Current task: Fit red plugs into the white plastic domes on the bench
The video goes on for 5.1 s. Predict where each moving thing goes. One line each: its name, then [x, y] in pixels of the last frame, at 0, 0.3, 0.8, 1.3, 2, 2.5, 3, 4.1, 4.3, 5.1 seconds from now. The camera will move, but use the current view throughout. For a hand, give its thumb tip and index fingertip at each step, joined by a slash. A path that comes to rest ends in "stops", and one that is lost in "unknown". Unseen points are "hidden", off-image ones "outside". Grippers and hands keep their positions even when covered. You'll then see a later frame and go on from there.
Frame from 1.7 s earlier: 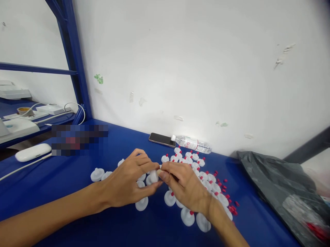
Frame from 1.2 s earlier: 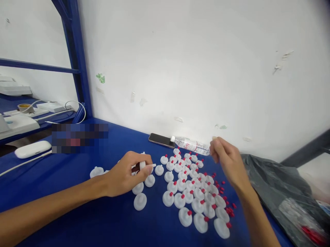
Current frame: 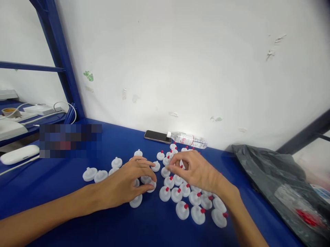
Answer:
white plastic dome: [165, 194] [164, 194] [160, 176] [148, 166] [148, 170] [145, 165] [149, 167] [157, 180] stops
white plastic dome: [169, 183] [169, 183] [169, 183] [169, 183] [169, 183] [169, 183] [169, 183] [169, 183] [169, 183] [145, 176]
small red plug: [168, 189] [167, 189] [167, 171] [159, 163] hidden hidden hidden hidden hidden hidden
left hand: [152, 187]/[156, 186] [152, 187]/[155, 188] [153, 186]/[158, 175] [152, 172]/[155, 161] [149, 176]/[151, 171] [146, 168]/[151, 164] [150, 173]/[157, 164] [142, 167]/[154, 160] [142, 167]/[154, 162] [152, 180]/[157, 171]
right hand: [168, 165]/[171, 173] [166, 195]/[166, 193] [165, 175]/[163, 177] [155, 166]/[153, 164] [166, 164]/[156, 169] [215, 147]/[212, 148] [207, 146]/[207, 152] [160, 169]/[169, 180] [167, 166]/[179, 178] [152, 175]/[158, 184]

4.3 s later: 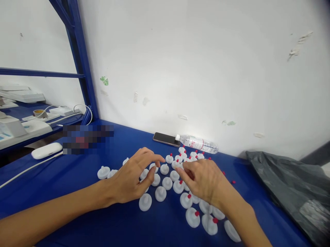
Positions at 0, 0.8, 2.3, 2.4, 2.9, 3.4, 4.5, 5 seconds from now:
white plastic dome: [178, 187] [156, 178] [159, 169] [161, 170] [161, 178] [176, 186] stops
white plastic dome: [189, 183] [189, 183] [189, 183] [189, 183] hidden hidden [165, 176] [157, 183]
left hand: [153, 168]/[165, 164] [163, 182]/[168, 173] [164, 176]/[166, 166] [165, 178]/[169, 167] [165, 183]/[169, 165] [156, 169]/[164, 167] [163, 185]/[169, 169] [161, 187]/[159, 187]
right hand: [177, 169]/[189, 182] [163, 177]/[169, 187] [220, 162]/[222, 165] [220, 154]/[222, 160] [168, 173]/[172, 180] [174, 176]/[190, 190] [173, 164]/[184, 180] [162, 179]/[165, 187]

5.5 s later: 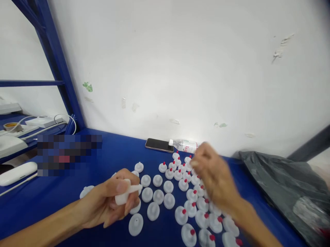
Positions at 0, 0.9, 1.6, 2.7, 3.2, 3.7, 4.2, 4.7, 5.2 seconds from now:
white plastic dome: [124, 192] [138, 185] [146, 183] [156, 203] [183, 187] [179, 198] stops
white plastic dome: [190, 208] [190, 208] [190, 208] [190, 208] [190, 208] [190, 208] [190, 209] [189, 209] [159, 212]
left hand: [133, 187]/[132, 210] [144, 182]/[145, 197] [154, 198]/[145, 184] [163, 224]/[156, 197] [143, 196]/[151, 195] [145, 194]/[150, 196] [146, 199]/[151, 202] [145, 205]/[151, 208] [160, 230]/[166, 198]

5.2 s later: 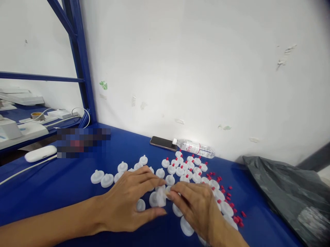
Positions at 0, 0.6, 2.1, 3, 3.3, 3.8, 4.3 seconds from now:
white plastic dome: [161, 196] [155, 207] [143, 180] [156, 190] [157, 194] [191, 186] [192, 202]
left hand: [161, 211]/[169, 182] [154, 218]/[154, 213] [145, 184]/[147, 177] [157, 195]/[164, 180] [161, 203]/[163, 186] [154, 193]/[164, 176] [150, 187]/[163, 183]
right hand: [171, 190]/[174, 199] [163, 206]/[168, 213] [205, 165]/[198, 168] [216, 152]/[217, 163] [171, 199]/[167, 195] [195, 184]/[205, 198] [198, 193]/[209, 205]

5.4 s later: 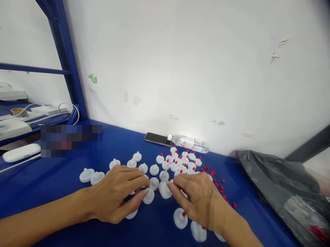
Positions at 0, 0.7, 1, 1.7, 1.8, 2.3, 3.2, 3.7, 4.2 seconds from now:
white plastic dome: [166, 189] [147, 203] [146, 204] [130, 169] [138, 170] [139, 178] [150, 195] [167, 202] [172, 200]
left hand: [142, 190]/[149, 191] [148, 207]/[151, 199] [146, 212]/[139, 212] [141, 171]/[127, 184] [142, 169]/[134, 182] [144, 179]/[138, 187] [150, 203]/[158, 184] [129, 194]/[154, 179] [126, 195]/[154, 181]
right hand: [170, 187]/[178, 199] [156, 204]/[161, 210] [158, 201]/[162, 203] [214, 157]/[208, 158] [224, 150]/[221, 152] [217, 167]/[211, 166] [164, 194]/[163, 192] [169, 193]/[177, 203] [173, 204]/[187, 220]

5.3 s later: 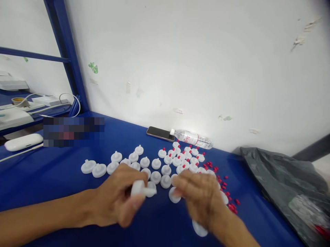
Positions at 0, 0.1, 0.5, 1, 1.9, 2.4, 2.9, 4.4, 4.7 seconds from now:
white plastic dome: [140, 190] [134, 176] [142, 177] [149, 185] [182, 218] stops
white plastic dome: [200, 228] [200, 228] [200, 228] [200, 228] [200, 228] [174, 217] [150, 208] [160, 212] [160, 212]
white plastic dome with red plug: [198, 205] [198, 205] [198, 205] [198, 205] [198, 205] hidden hidden [196, 206] [176, 189]
left hand: [145, 191]/[137, 197] [143, 180]/[135, 188] [144, 181]/[147, 180] [151, 189]/[154, 177] [139, 191]/[155, 179] [140, 192]/[154, 184] [152, 209]/[157, 202] [158, 219]/[164, 207] [152, 205]/[169, 189]

